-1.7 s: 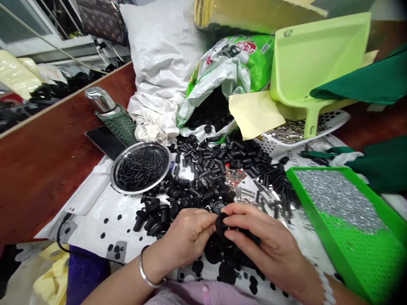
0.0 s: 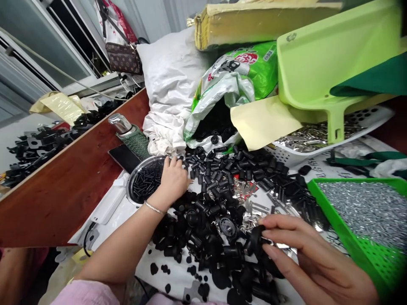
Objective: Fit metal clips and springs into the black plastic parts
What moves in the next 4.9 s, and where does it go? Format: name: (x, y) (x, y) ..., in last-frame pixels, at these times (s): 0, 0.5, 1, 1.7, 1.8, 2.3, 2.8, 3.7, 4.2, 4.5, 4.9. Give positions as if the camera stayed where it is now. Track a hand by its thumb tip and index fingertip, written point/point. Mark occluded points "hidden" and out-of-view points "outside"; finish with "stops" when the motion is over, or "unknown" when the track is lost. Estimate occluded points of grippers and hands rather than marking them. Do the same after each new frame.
black round plastic cap: (256, 241) (259, 235) (228, 253) (211, 249) (212, 246) (206, 246) (206, 240) (209, 239) (203, 242) (205, 248) (202, 244)
black plastic tube housing: hidden (208, 201) (217, 246) (202, 237) (202, 238) (198, 236) (200, 236) (201, 238) (195, 241) (196, 247) (195, 245)
left hand: (193, 179)/(187, 178) (207, 202)/(210, 191) (216, 253)/(228, 238) (194, 226)/(209, 216) (195, 230)/(210, 219) (193, 222)/(212, 223) (194, 226)/(211, 220) (198, 227)/(213, 217) (194, 221)/(211, 213) (198, 225)/(217, 222) (192, 232)/(203, 211)
right hand: (272, 250)/(270, 241) (274, 242)/(269, 236) (248, 264)/(232, 257) (229, 258)/(216, 253) (226, 253)/(215, 248) (222, 250)/(209, 245) (221, 247)/(210, 239) (215, 239)/(212, 242) (211, 249)/(194, 229) (211, 258)/(197, 237) (203, 256)/(194, 232)

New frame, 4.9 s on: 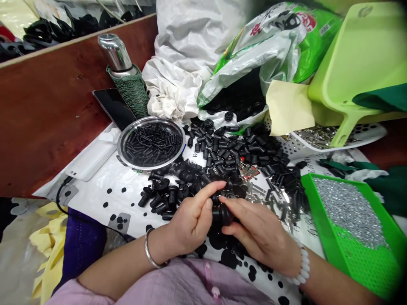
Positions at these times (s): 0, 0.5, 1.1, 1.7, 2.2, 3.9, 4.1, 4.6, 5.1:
black round plastic cap: (225, 215) (223, 206) (228, 209) (225, 218) hidden hidden hidden hidden hidden
black plastic tube housing: (216, 215) (216, 204) (222, 208) hidden hidden hidden hidden hidden hidden
thin metal clip strip: hidden hidden hidden hidden hidden (289, 177) (291, 180) (294, 179) (297, 179)
left hand: (211, 202)/(222, 184) (211, 189)/(224, 177) (220, 203)/(231, 180) (220, 212)/(235, 190) (196, 176)/(198, 152) (216, 128)/(216, 123) (218, 127)/(218, 123) (222, 128)/(221, 124) (230, 127)/(228, 126)
right hand: (229, 226)/(218, 203) (227, 229)/(223, 190) (234, 205)/(233, 227) (226, 209)/(237, 236) (301, 175)/(283, 189) (295, 180)/(281, 172) (297, 178)/(285, 177) (306, 177)/(297, 178) (313, 181)/(306, 180)

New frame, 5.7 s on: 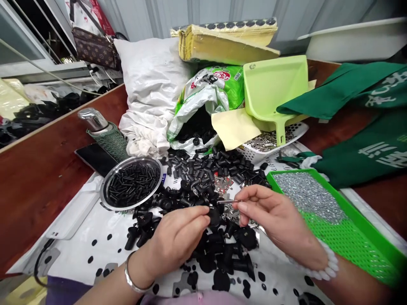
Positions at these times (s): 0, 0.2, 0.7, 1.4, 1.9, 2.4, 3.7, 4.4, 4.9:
thin metal clip strip: (228, 202) (224, 228) (224, 236) (217, 235) (213, 235) hidden (239, 216) (243, 216) (216, 224)
black round plastic cap: (214, 217) (209, 237) (216, 241) (213, 238) (209, 237) (211, 241) (233, 218) (237, 217) (222, 230)
black plastic tube housing: hidden hidden hidden hidden hidden hidden (172, 175) (178, 171) (204, 226)
left hand: (199, 228)/(210, 221) (197, 246)/(206, 239) (203, 261)/(214, 256) (208, 261)/(217, 252) (200, 239)/(208, 237) (199, 236)/(208, 232) (176, 178)/(174, 174) (182, 176)/(183, 170) (203, 229)/(211, 217)
right hand: (237, 203)/(238, 203) (239, 229)/(238, 230) (238, 244)/(229, 254) (223, 239)/(218, 241) (219, 236)/(214, 238) (216, 252)/(205, 226) (241, 222)/(238, 213) (247, 222)/(244, 214) (235, 232)/(228, 226)

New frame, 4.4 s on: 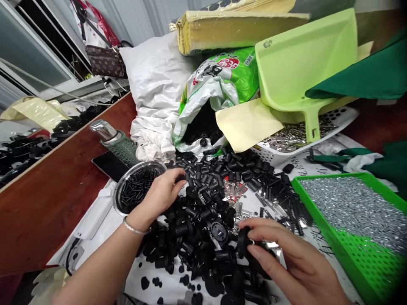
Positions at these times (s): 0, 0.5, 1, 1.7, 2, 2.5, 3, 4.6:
thin metal clip strip: (252, 241) (213, 252) (217, 259) hidden hidden hidden hidden hidden
black round plastic cap: (244, 241) (221, 262) (209, 261) (202, 279) (200, 262) (192, 259) (199, 272) hidden
black plastic tube housing: (181, 178) (203, 248) (201, 256) (194, 273) (192, 260) (186, 259) (191, 269) hidden
left hand: (185, 183)/(186, 176) (202, 252)/(211, 238) (201, 261)/(212, 242) (195, 279)/(202, 281) (191, 265)/(201, 259) (187, 265)/(197, 262) (191, 274)/(196, 284) (203, 243)/(208, 226)
right hand: (257, 249)/(253, 240) (238, 267)/(227, 261) (221, 274)/(209, 252) (216, 294)/(192, 258) (206, 276)/(188, 245) (187, 279)/(186, 246) (206, 281)/(194, 250) (247, 235)/(239, 237)

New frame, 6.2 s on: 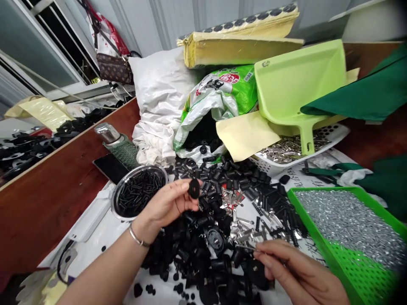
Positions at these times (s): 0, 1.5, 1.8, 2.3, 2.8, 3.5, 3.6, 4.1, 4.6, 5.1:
black round plastic cap: (194, 189) (209, 285) (209, 262) (206, 264) (205, 273) (196, 268) (197, 272) (194, 265) (205, 268) (242, 249)
thin metal clip strip: (248, 248) (215, 278) (214, 266) (212, 270) (209, 274) (202, 272) (204, 274) (199, 263) (212, 266) (251, 248)
left hand: (191, 182)/(200, 185) (205, 266)/(221, 271) (204, 260)/(214, 246) (200, 267)/(207, 283) (197, 274)/(206, 278) (190, 262)/(200, 261) (190, 265)/(200, 265) (190, 259)/(199, 260) (197, 270)/(210, 261) (180, 180)/(177, 181)
right hand: (265, 259)/(259, 253) (227, 303)/(213, 291) (221, 267)/(216, 267) (214, 288)/(197, 256) (200, 290)/(200, 263) (191, 283)/(194, 256) (194, 290)/(193, 256) (185, 294)/(194, 251) (219, 271)/(210, 266) (257, 250)/(249, 250)

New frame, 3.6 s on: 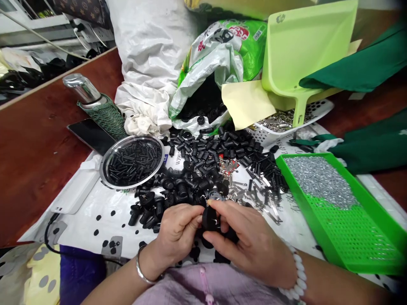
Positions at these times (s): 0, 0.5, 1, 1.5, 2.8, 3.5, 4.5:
black round plastic cap: (210, 219) (208, 214) (216, 216) (251, 198) (195, 208) (199, 211) (202, 220)
thin metal clip strip: (217, 220) (213, 212) (224, 213) (259, 196) (201, 211) hidden hidden
black plastic tube housing: hidden hidden hidden hidden (189, 206) (191, 212) (194, 219)
left hand: (201, 216)/(210, 215) (201, 212)/(210, 211) (209, 219)/(219, 211) (178, 150)/(175, 151) (184, 208)/(194, 197) (192, 217)/(198, 210) (192, 223)/(199, 216)
right hand: (212, 231)/(208, 206) (207, 234)/(210, 202) (231, 216)/(223, 213) (264, 197)/(258, 197) (207, 215)/(198, 209) (208, 219)/(190, 203) (206, 227)/(194, 207)

